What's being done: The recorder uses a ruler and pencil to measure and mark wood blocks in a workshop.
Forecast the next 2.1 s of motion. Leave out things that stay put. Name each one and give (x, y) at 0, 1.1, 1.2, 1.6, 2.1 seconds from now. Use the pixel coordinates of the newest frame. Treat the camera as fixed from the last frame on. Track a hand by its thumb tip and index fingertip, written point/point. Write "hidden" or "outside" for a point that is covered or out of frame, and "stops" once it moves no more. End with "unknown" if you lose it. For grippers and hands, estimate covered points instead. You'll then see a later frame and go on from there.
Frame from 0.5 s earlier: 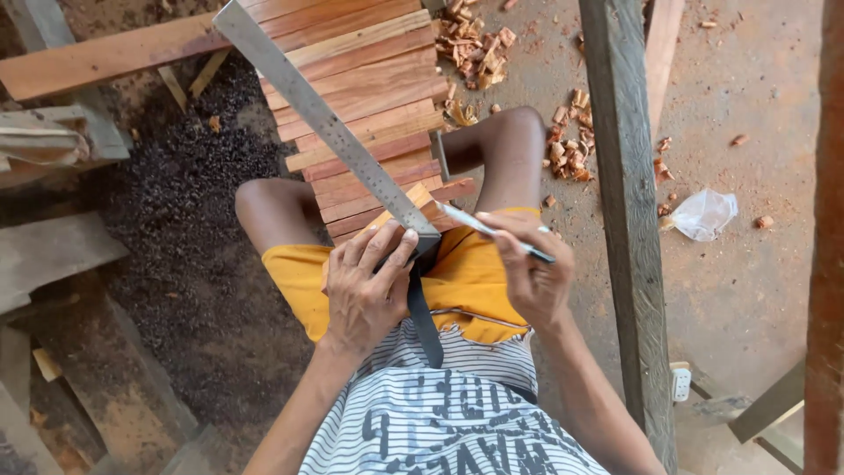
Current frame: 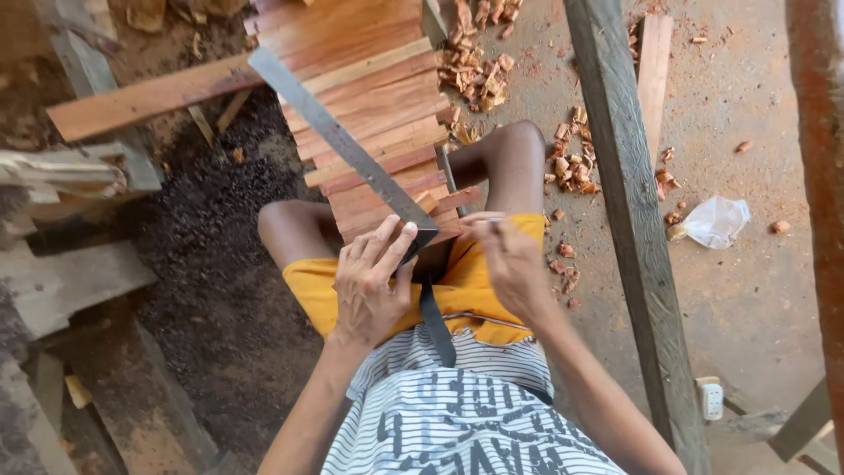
metal try square ruler: (350, 150) (323, 154) (320, 150) (321, 146) (320, 143)
pencil: (485, 228) (417, 265) (415, 265) hidden hidden
reddish wood block: (406, 214) (349, 210) stops
left hand: (410, 261)/(412, 228) (380, 260)/(374, 214) (378, 257)/(377, 217) (374, 253)/(375, 216) (371, 252)/(374, 216)
right hand: (472, 228)/(462, 227) (391, 226)/(387, 229) (391, 224)/(385, 225) stops

